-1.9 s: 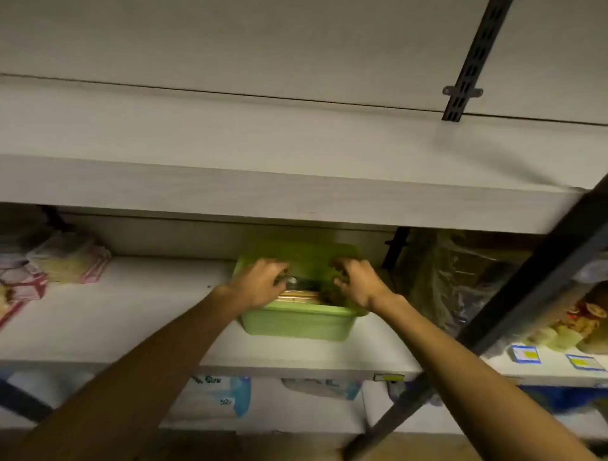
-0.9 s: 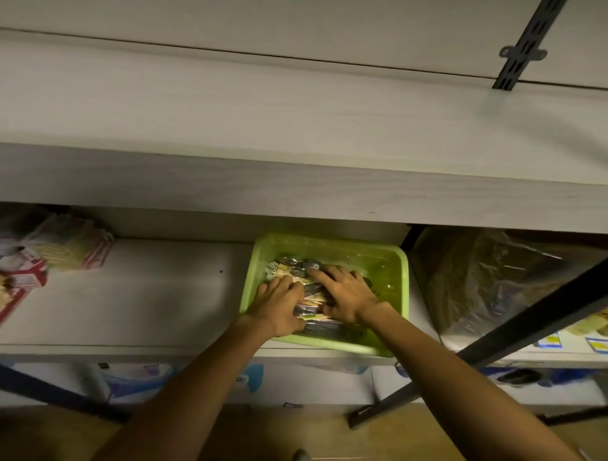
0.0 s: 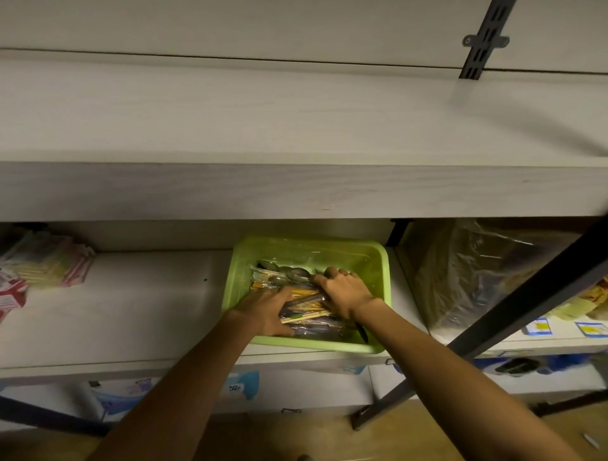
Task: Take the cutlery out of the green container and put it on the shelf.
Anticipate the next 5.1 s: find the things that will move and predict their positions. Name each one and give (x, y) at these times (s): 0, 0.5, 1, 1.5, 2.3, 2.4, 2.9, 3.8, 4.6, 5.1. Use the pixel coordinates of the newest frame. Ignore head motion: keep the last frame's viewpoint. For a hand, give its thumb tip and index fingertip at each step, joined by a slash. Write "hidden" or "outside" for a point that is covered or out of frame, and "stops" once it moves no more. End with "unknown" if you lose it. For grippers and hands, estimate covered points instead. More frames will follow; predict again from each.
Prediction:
green plastic container: (308, 294) (302, 288) (302, 288) (302, 289) (304, 298) (303, 298) (302, 296) (304, 300) (296, 298) (296, 298)
bunch of wrapped spoons and chopsticks: hidden hidden hidden hidden (296, 324) (298, 323) (302, 324) (297, 287) (296, 295) (499, 399)
bunch of wrapped spoons and chopsticks: hidden hidden hidden hidden (289, 280) (289, 278) (290, 277) (303, 254) (382, 292) outside
left hand: (295, 332)/(291, 298) (299, 326)/(289, 303) (280, 321)/(282, 296) (285, 321)/(284, 291) (293, 330)/(304, 303) (288, 328)/(302, 304) (301, 333)/(298, 323) (297, 286)/(301, 264) (291, 309)/(289, 275) (480, 431)/(463, 375)
right hand: (319, 299)/(313, 278) (321, 305)/(327, 284) (307, 291)/(293, 261) (298, 297)/(298, 276) (303, 296)/(301, 280) (303, 295)/(298, 280) (302, 290)/(296, 272) (306, 266)/(302, 245) (377, 308)/(382, 286) outside

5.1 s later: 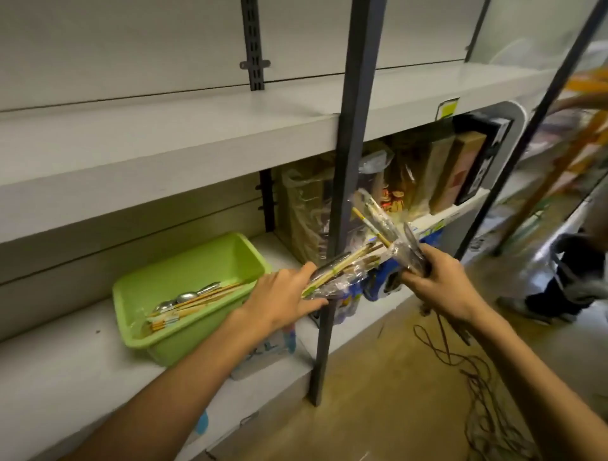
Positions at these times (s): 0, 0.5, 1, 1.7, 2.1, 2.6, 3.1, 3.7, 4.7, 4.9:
bunch of wrapped spoons and chopsticks: (334, 272) (463, 167) (429, 65) (359, 74) (359, 76) (347, 86) (363, 81) (346, 72) (330, 76) (336, 84)
bunch of wrapped spoons and chopsticks: (404, 249) (529, 145) (470, 55) (393, 73) (389, 76) (392, 74) (391, 62) (386, 70) (393, 74) (391, 74)
left hand: (330, 294)/(314, 270) (498, 169)/(469, 175) (455, 31)/(441, 59) (374, 67)/(361, 76) (373, 65)/(364, 75) (354, 76)/(352, 82) (386, 79)/(367, 77) (360, 60)/(350, 61) (341, 73)/(328, 67) (353, 81)/(332, 76)
right hand: (401, 275)/(401, 266) (511, 158)/(516, 159) (451, 54)/(458, 54) (386, 71)/(384, 75) (383, 58)/(378, 70) (379, 54)/(380, 65) (386, 62)/(383, 65) (377, 69)/(383, 73) stops

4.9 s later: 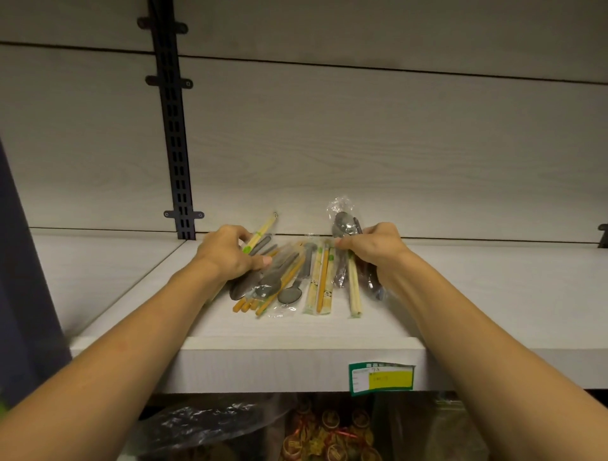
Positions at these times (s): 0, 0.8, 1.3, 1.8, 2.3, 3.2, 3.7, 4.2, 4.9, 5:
bunch of wrapped spoons and chopsticks: (247, 255) (256, 249) (254, 233) (246, 244) (240, 246) (246, 249) (240, 241) (235, 247) (233, 248) (226, 246)
bunch of wrapped spoons and chopsticks: (355, 255) (359, 263) (353, 263) (366, 246) (363, 261) (349, 259) (356, 255) (362, 252) (362, 265) (358, 264)
wrapped pair of disposable chopsticks: (353, 283) (376, 294) (373, 282) (370, 270) (368, 276) (364, 288) (370, 281) (368, 274) (366, 278) (363, 280)
left hand: (273, 257)/(252, 243) (293, 261)/(270, 245) (267, 223)/(261, 223) (258, 219)/(257, 218) (269, 250)/(250, 227) (266, 261)/(254, 232) (259, 236)/(258, 210) (252, 251)/(260, 242) (253, 236)/(246, 237) (243, 233)/(239, 236)
right hand: (329, 245)/(346, 245) (338, 258)/(348, 256) (331, 271)/(347, 263) (346, 223)/(347, 236) (343, 262)/(366, 254) (331, 253)/(339, 253) (329, 244)/(343, 248) (333, 238)/(338, 243) (342, 236)/(340, 248) (340, 248)/(344, 251)

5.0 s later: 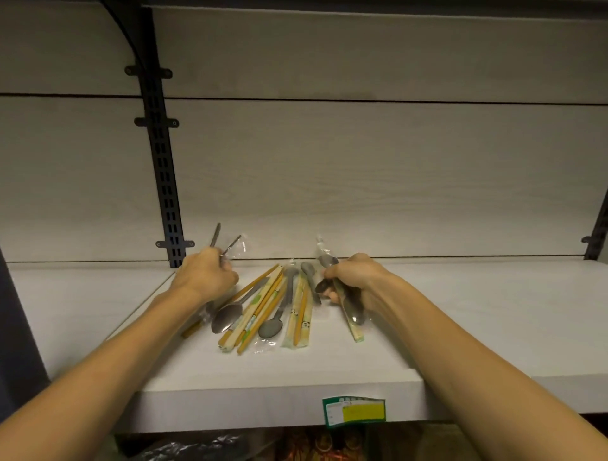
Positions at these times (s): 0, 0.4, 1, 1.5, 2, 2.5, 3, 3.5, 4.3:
bunch of wrapped spoons and chopsticks: (213, 278) (235, 274) (221, 283) (226, 277) (238, 286) (230, 287) (250, 288) (212, 280) (208, 291)
bunch of wrapped spoons and chopsticks: (342, 290) (336, 289) (340, 295) (382, 288) (379, 292) (374, 282) (317, 274) (322, 281) (288, 277)
wrapped pair of disposable chopsticks: (346, 306) (338, 304) (332, 312) (361, 308) stops
left hand: (230, 264)/(226, 267) (251, 258)/(249, 267) (240, 270)/(238, 275) (254, 264)/(251, 266) (282, 301)/(265, 278) (273, 297)/(259, 280) (287, 311)/(275, 286) (242, 293)/(242, 266) (249, 307)/(238, 286)
right hand: (323, 275)/(328, 277) (324, 261)/(320, 273) (308, 270)/(320, 282) (355, 268)/(355, 269) (356, 290)/(366, 278) (351, 277)/(359, 282) (307, 287)/(322, 279) (312, 291)/(326, 285) (282, 288)/(292, 280)

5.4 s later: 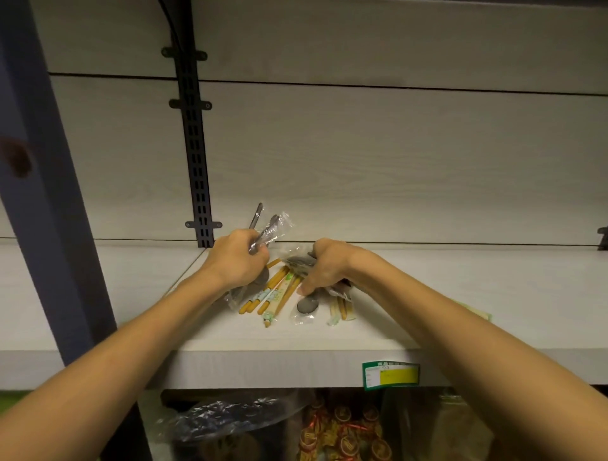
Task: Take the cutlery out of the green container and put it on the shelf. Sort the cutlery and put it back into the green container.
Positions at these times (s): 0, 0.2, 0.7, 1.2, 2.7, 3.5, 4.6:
bunch of wrapped spoons and chopsticks: (253, 257) (255, 250) (353, 221) (553, 251) outside hidden hidden
bunch of wrapped spoons and chopsticks: (318, 271) (320, 277) (428, 223) outside outside hidden hidden
left hand: (265, 243)/(267, 251) (266, 242)/(270, 245) (353, 228)/(358, 219) (543, 251)/(547, 242) (492, 328)/(444, 294) outside outside
right hand: (298, 292)/(312, 267) (301, 284)/(309, 274) (404, 217)/(399, 220) (606, 259)/(602, 262) (532, 316)/(488, 261) outside outside

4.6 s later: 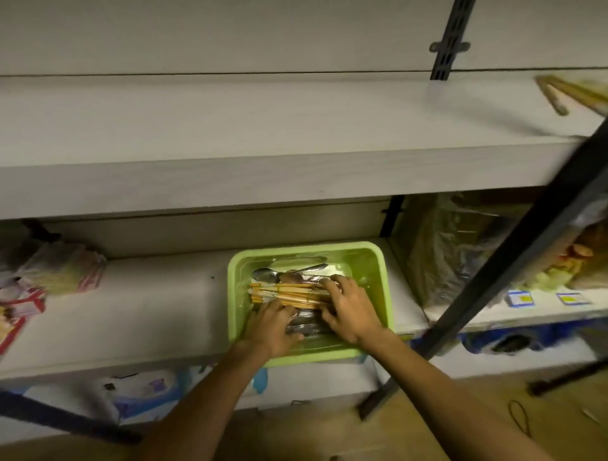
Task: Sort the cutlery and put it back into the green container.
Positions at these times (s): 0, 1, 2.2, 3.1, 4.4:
green plastic container: (309, 302) (310, 308) (306, 294) (306, 288) (306, 288)
bunch of wrapped metal cutlery: (306, 323) (312, 326) (307, 315) (304, 281) (493, 331)
bundle of yellow wooden chopsticks: (293, 294) (288, 291) (288, 284) (302, 256) outside
left hand: (304, 334)/(296, 312) (304, 333)/(297, 306) (301, 324)/(303, 301) (271, 303)/(287, 278) (446, 343)/(444, 312)
right hand: (322, 309)/(323, 281) (317, 295)/(302, 277) (307, 288)/(302, 276) (331, 264)/(319, 252) outside

